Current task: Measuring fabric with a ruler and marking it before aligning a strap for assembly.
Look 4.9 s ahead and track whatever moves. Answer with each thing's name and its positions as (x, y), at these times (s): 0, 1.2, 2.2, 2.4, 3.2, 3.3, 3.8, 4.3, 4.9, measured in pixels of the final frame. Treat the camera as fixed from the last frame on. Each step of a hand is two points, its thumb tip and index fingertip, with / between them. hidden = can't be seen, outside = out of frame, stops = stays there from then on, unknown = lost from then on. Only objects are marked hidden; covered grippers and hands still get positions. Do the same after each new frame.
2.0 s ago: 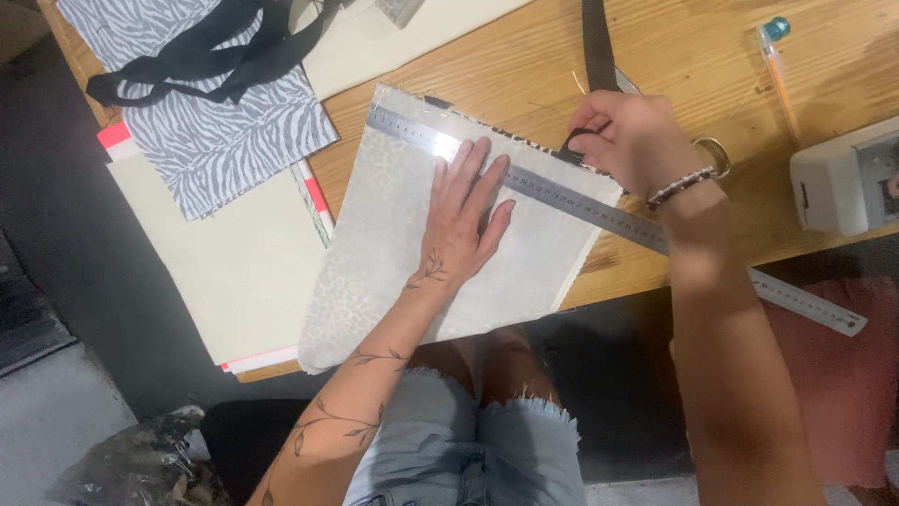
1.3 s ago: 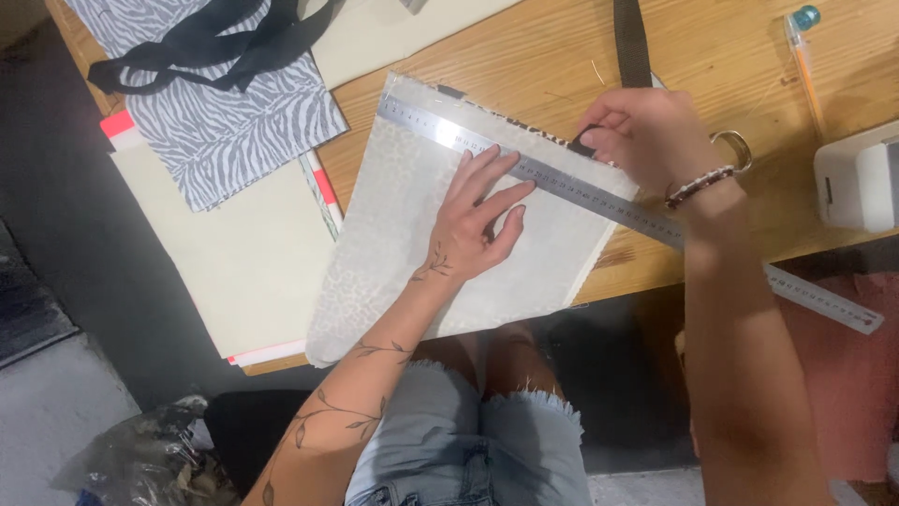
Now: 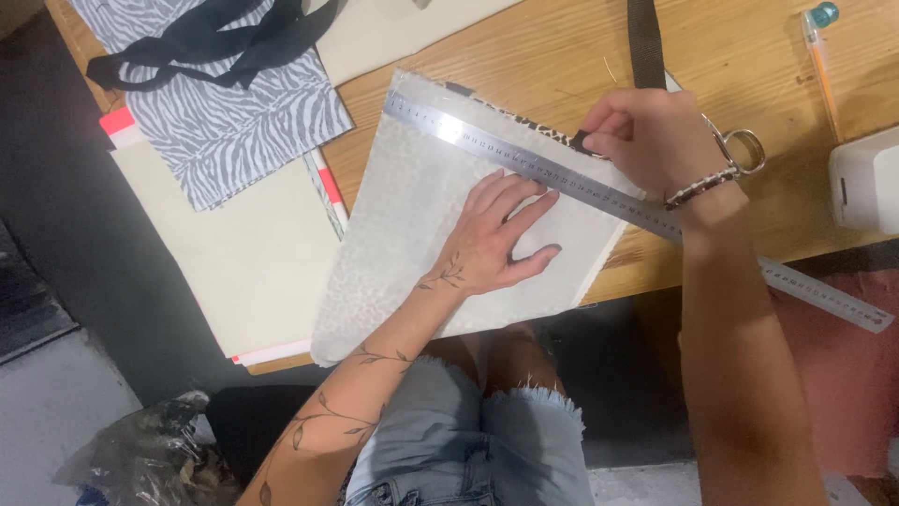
left hand: (558, 248)/(554, 198) (569, 134)/(566, 145) (558, 128)/(570, 139) (557, 127)/(568, 141) (552, 224)/(557, 191) (543, 221)/(556, 190) (539, 220)/(554, 190) (537, 214)/(549, 183) (516, 205)/(546, 182)
right hand: (589, 140)/(589, 140) (607, 137)/(587, 144) (587, 163)/(589, 143) (586, 156)/(585, 144) (590, 150)/(591, 142) (587, 148)/(591, 143) (611, 140)/(582, 143) (590, 147)/(579, 138) (600, 141)/(589, 141)

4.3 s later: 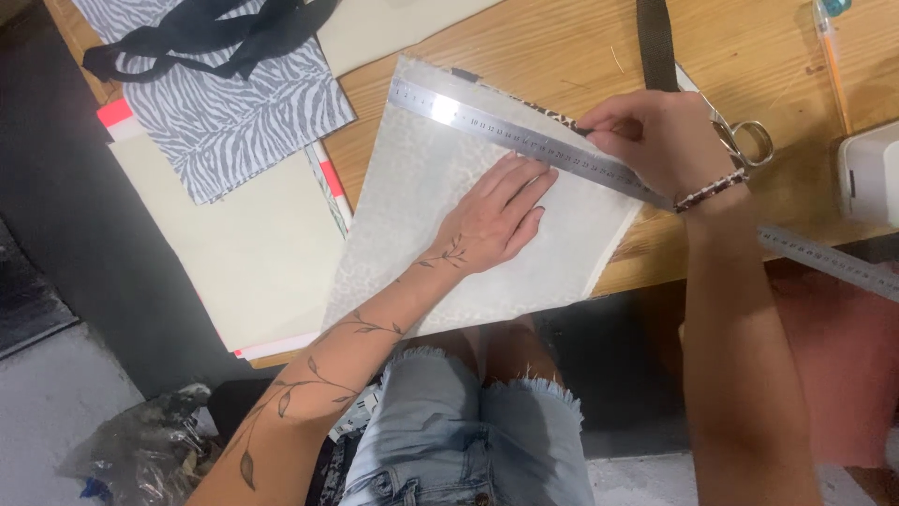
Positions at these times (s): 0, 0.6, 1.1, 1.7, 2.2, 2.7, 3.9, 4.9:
left hand: (541, 206)/(553, 175) (520, 198)/(550, 173) (518, 200)/(552, 173) (521, 200)/(556, 167) (522, 202)/(559, 171) (523, 204)/(555, 171) (549, 185)/(584, 134) (551, 186)/(594, 142)
right hand: (594, 138)/(583, 128) (605, 132)/(594, 132) (603, 138)/(586, 142) (603, 135)/(601, 131) (601, 137)/(605, 136) (597, 140)/(603, 133) (605, 129)/(603, 120) (607, 135)/(601, 128)

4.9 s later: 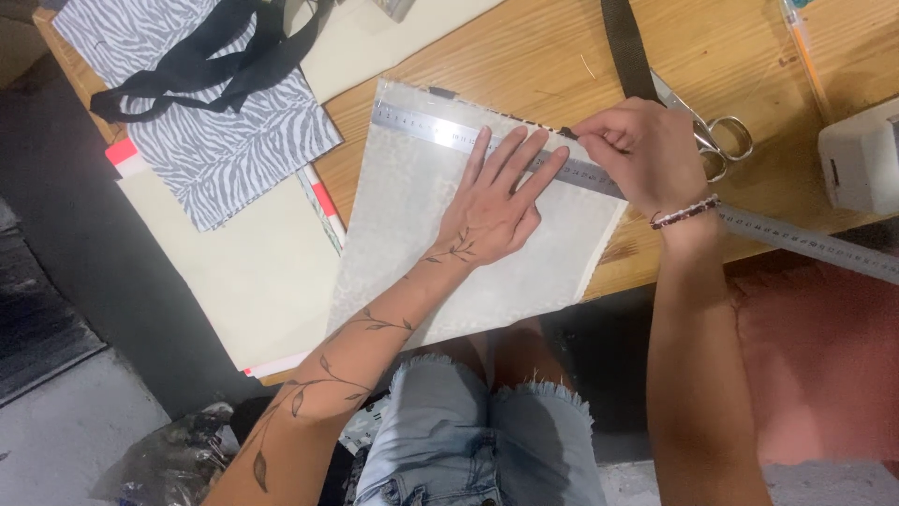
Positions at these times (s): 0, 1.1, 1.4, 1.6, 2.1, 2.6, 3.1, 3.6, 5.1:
left hand: (532, 195)/(568, 150) (556, 138)/(558, 143) (561, 139)/(554, 143) (565, 141)/(554, 140) (545, 132)/(543, 152) (565, 132)/(550, 147) (563, 131)/(547, 151) (563, 132)/(547, 152) (561, 251)/(562, 199)
right hand: (583, 141)/(577, 135) (583, 154)/(587, 147) (582, 150)/(592, 149) (580, 144)/(597, 147) (582, 142)/(597, 141) (604, 155)/(614, 136) (597, 154)/(595, 145) (589, 153)/(605, 140) (622, 197)/(619, 172)

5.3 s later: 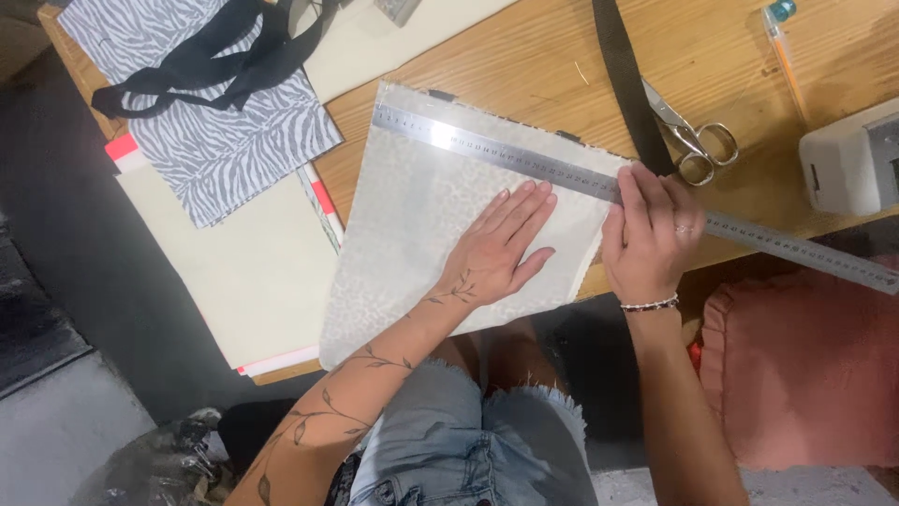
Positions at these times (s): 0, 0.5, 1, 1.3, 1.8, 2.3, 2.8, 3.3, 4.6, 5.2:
left hand: (553, 252)/(556, 201) (554, 250)/(555, 199) (553, 249)/(554, 200) (551, 249)/(550, 198) (549, 250)/(549, 198) (543, 237)/(540, 209) (527, 227)/(539, 201) (522, 241)/(536, 224) (531, 178)/(540, 163) (524, 182)/(538, 161)
right hand: (616, 201)/(621, 167) (618, 200)/(621, 170) (563, 178)/(552, 153) (565, 181)/(544, 153) (568, 181)/(545, 153) (569, 180)/(547, 151) (568, 180)/(547, 153) (568, 179)/(547, 150) (566, 181)/(556, 151) (567, 181)/(549, 154)

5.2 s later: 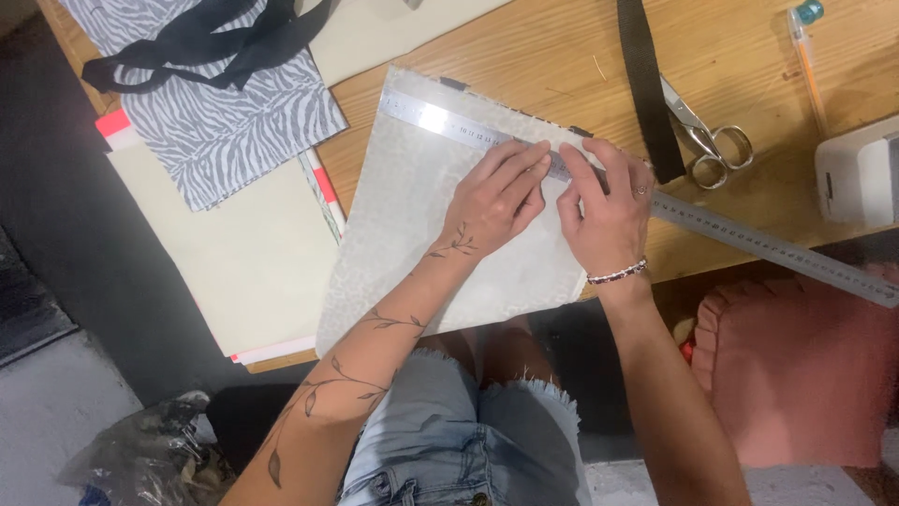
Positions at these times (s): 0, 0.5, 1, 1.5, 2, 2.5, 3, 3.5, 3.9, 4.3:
left hand: (535, 178)/(551, 157) (531, 176)/(553, 154) (532, 164)/(541, 158) (544, 152)/(539, 152) (555, 170)/(534, 151) (565, 168)/(557, 158) (578, 153)/(567, 150) (571, 139)/(563, 152) (570, 148)/(561, 135) (531, 125)/(533, 124)
right hand: (579, 179)/(562, 150) (581, 178)/(564, 149) (576, 180)/(569, 150) (584, 181)/(575, 155) (584, 181)/(572, 154) (597, 150)/(594, 140) (617, 85)/(612, 93) (599, 155)/(595, 155) (596, 154)/(594, 149) (596, 152)/(594, 147)

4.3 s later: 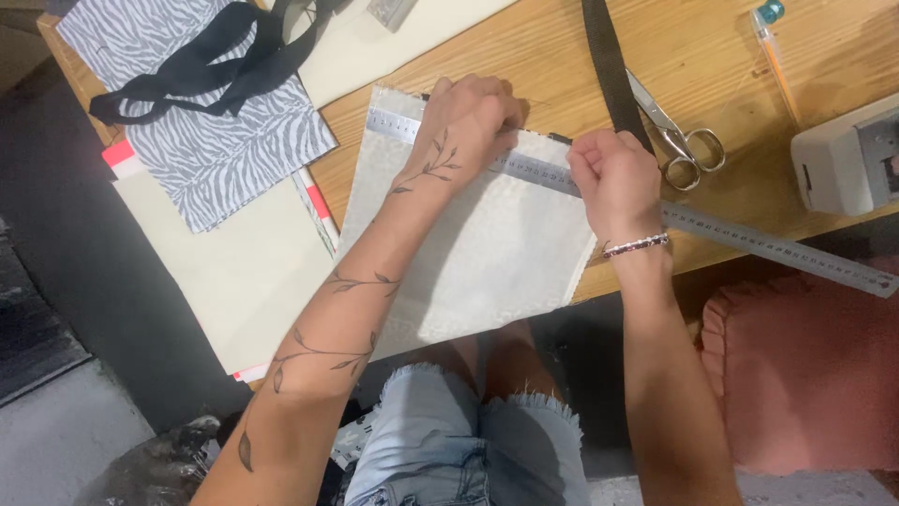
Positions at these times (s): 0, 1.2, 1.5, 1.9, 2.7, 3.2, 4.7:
left hand: (510, 135)/(511, 134) (508, 139)/(521, 143) (513, 139)/(533, 139) (556, 157)/(562, 133) (565, 154)/(567, 146) (557, 134)/(562, 142) (575, 225)/(576, 148)
right hand: (576, 157)/(573, 153) (575, 157)/(573, 154) (580, 157)/(574, 152) (580, 158)/(575, 154) (572, 155)/(577, 152) (576, 159)/(577, 159) (602, 212)/(611, 178)

